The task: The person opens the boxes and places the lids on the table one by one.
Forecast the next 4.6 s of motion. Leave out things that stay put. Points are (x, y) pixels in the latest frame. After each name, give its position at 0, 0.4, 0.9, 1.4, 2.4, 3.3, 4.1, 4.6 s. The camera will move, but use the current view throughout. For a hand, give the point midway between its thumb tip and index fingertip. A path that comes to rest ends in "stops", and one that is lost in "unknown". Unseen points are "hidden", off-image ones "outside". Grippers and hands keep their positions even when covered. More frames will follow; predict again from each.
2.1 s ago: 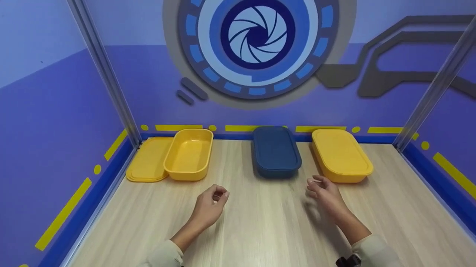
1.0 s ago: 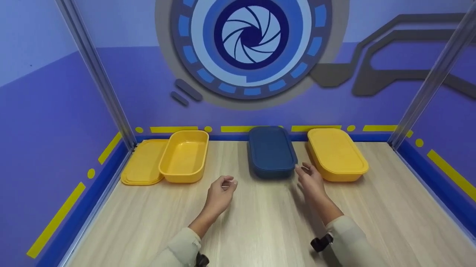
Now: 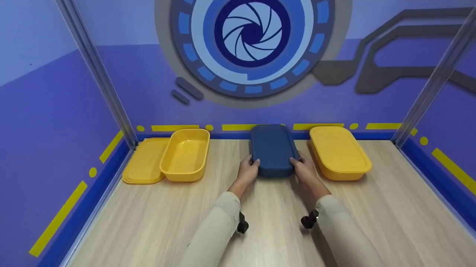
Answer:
dark blue plastic box: (274, 157) (273, 157) (273, 159) (271, 170) (264, 206) stops
dark blue plastic lid: (274, 147) (274, 147) (274, 147) (272, 159) (265, 195) (265, 200) stops
left hand: (258, 159) (260, 160) (260, 162) (256, 174) (252, 215) (251, 220) stops
right hand: (296, 156) (296, 155) (296, 157) (295, 168) (293, 204) (292, 210) stops

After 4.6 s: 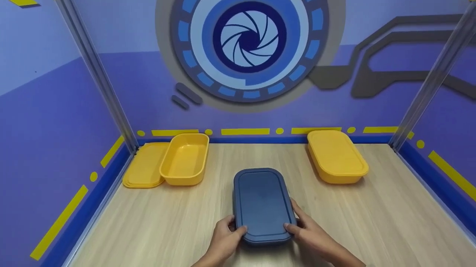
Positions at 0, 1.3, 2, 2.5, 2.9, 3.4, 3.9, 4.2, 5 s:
dark blue plastic box: (263, 212) (264, 211) (271, 212) (271, 212) (271, 212) stops
dark blue plastic lid: (263, 203) (265, 203) (272, 204) (273, 204) (273, 204) stops
left hand: (248, 222) (252, 221) (258, 220) (259, 220) (258, 219) (253, 213) (254, 209) (260, 215) (266, 221)
right hand: (288, 212) (290, 212) (298, 213) stops

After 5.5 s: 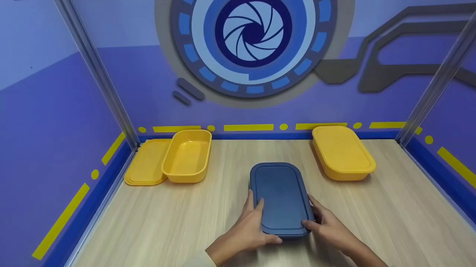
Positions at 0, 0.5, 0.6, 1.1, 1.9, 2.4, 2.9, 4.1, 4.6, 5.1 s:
left hand: (275, 219) (278, 221) (278, 221) (280, 223) (279, 222) (282, 223) stops
right hand: (306, 209) (305, 209) (306, 209) (305, 208) (302, 216) stops

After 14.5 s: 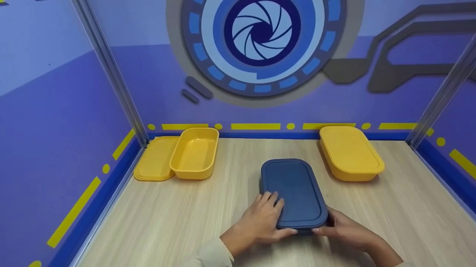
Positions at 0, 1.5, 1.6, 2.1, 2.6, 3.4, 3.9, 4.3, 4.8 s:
dark blue plastic lid: (294, 191) (293, 191) (293, 191) (294, 188) (293, 185) (288, 175) (271, 162) (259, 164) (254, 165)
left hand: (292, 216) (290, 220) (290, 220) (289, 217) (286, 212) (275, 203) (261, 196) (253, 195) (249, 193)

